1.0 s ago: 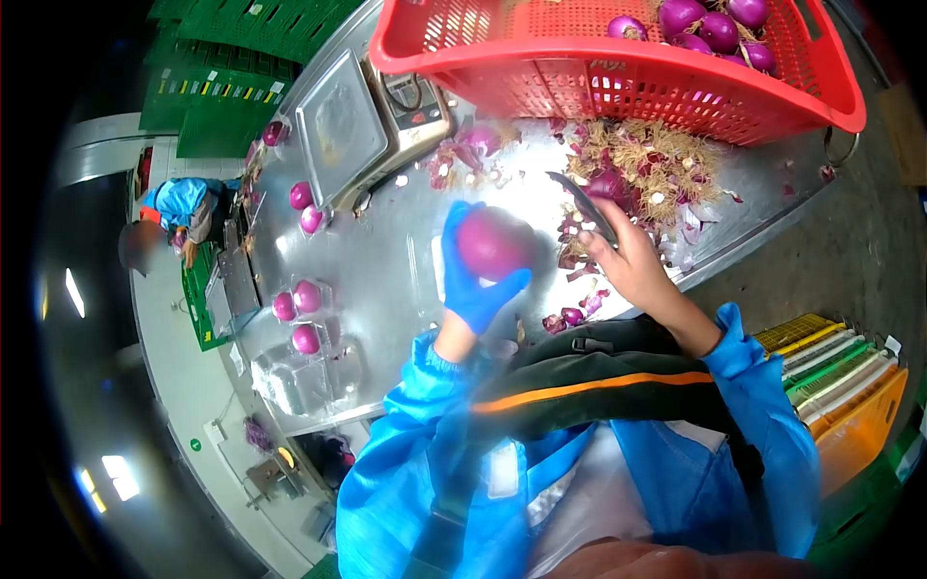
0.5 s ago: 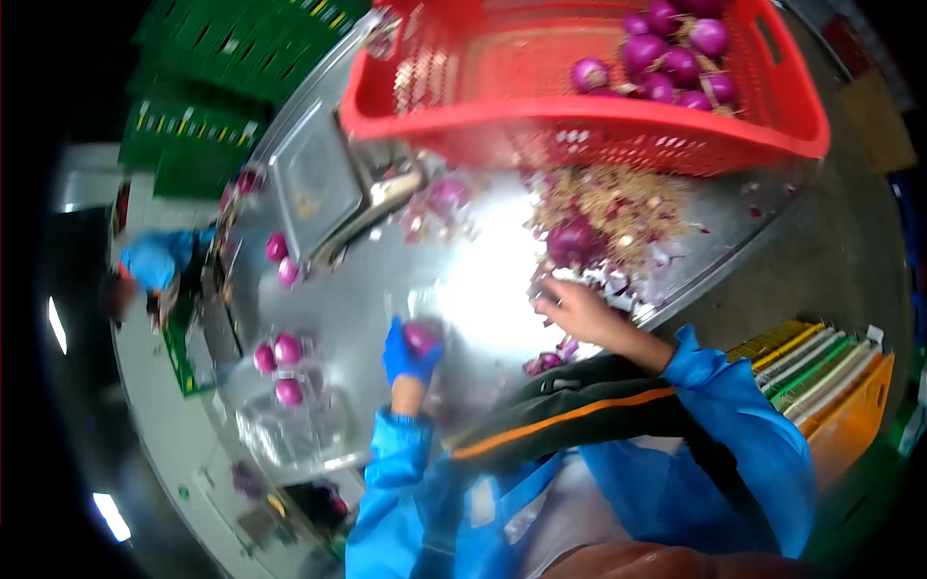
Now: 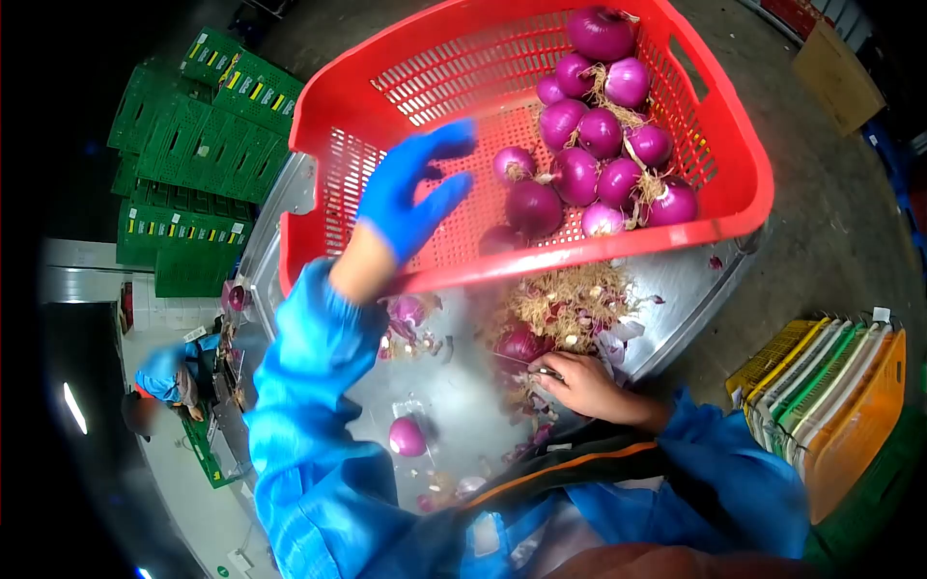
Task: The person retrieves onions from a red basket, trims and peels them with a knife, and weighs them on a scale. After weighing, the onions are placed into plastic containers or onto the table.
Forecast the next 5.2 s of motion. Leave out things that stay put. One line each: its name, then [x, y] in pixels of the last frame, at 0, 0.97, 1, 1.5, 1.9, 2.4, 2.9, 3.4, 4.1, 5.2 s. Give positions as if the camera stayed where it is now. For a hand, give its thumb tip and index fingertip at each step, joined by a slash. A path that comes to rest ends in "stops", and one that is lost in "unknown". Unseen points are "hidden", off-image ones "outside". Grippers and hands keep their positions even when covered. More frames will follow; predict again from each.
large red onion: [533, 208] [537, 206] [535, 208] [502, 171] [498, 150] [436, 363] [463, 464] [478, 410] [465, 419] [293, 330]
paring knife: [533, 368] hidden hidden hidden hidden [531, 342] [560, 350] [525, 377] [511, 399] [508, 383]
small red onion: [513, 165] [513, 165] [513, 165] [481, 127] [492, 138] [504, 152] stops
left hand: [463, 180]/[465, 133] [546, 217]/[522, 201] [545, 218]/[522, 202] [518, 185]/[488, 155] [517, 151]/[505, 128] [392, 401]/[423, 277] [439, 498]/[455, 405] [498, 458]/[442, 374] [471, 448]/[438, 388] [310, 340]/[279, 309]
right hand: [538, 379]/[537, 366] [576, 352]/[571, 346] [576, 353]/[571, 347] [576, 348]/[570, 339] [584, 338]/[582, 328] [562, 361]/[551, 334] [569, 362]/[558, 343] [519, 398]/[502, 389] [510, 419]/[504, 388] [509, 398]/[509, 382]

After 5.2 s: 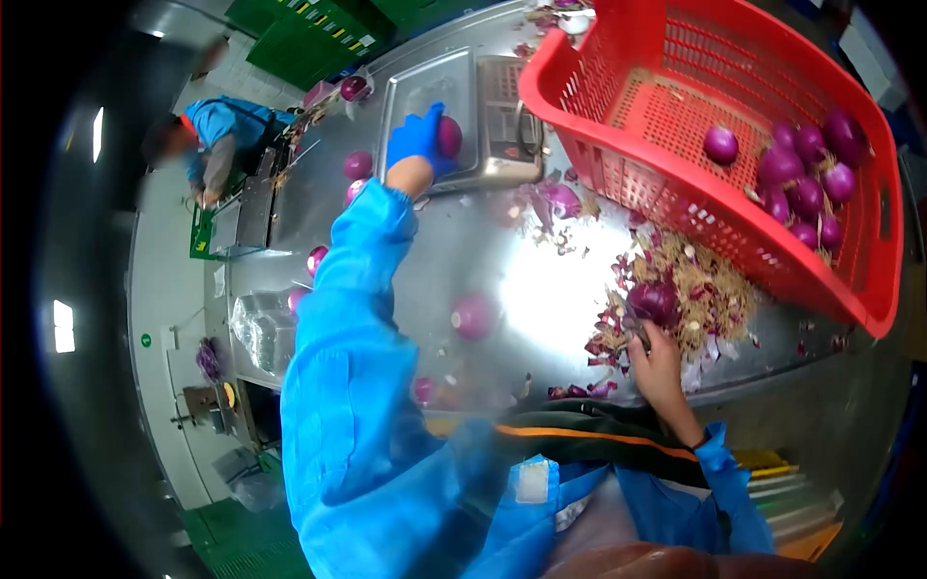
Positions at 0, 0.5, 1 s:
paring knife: [636, 326] [634, 301] [632, 308]
left hand: [455, 158]/[444, 108] [413, 114]/[376, 100] [455, 148]/[431, 93]
right hand: [630, 339]/[633, 326] [633, 315]/[631, 309] [626, 321]/[627, 316]

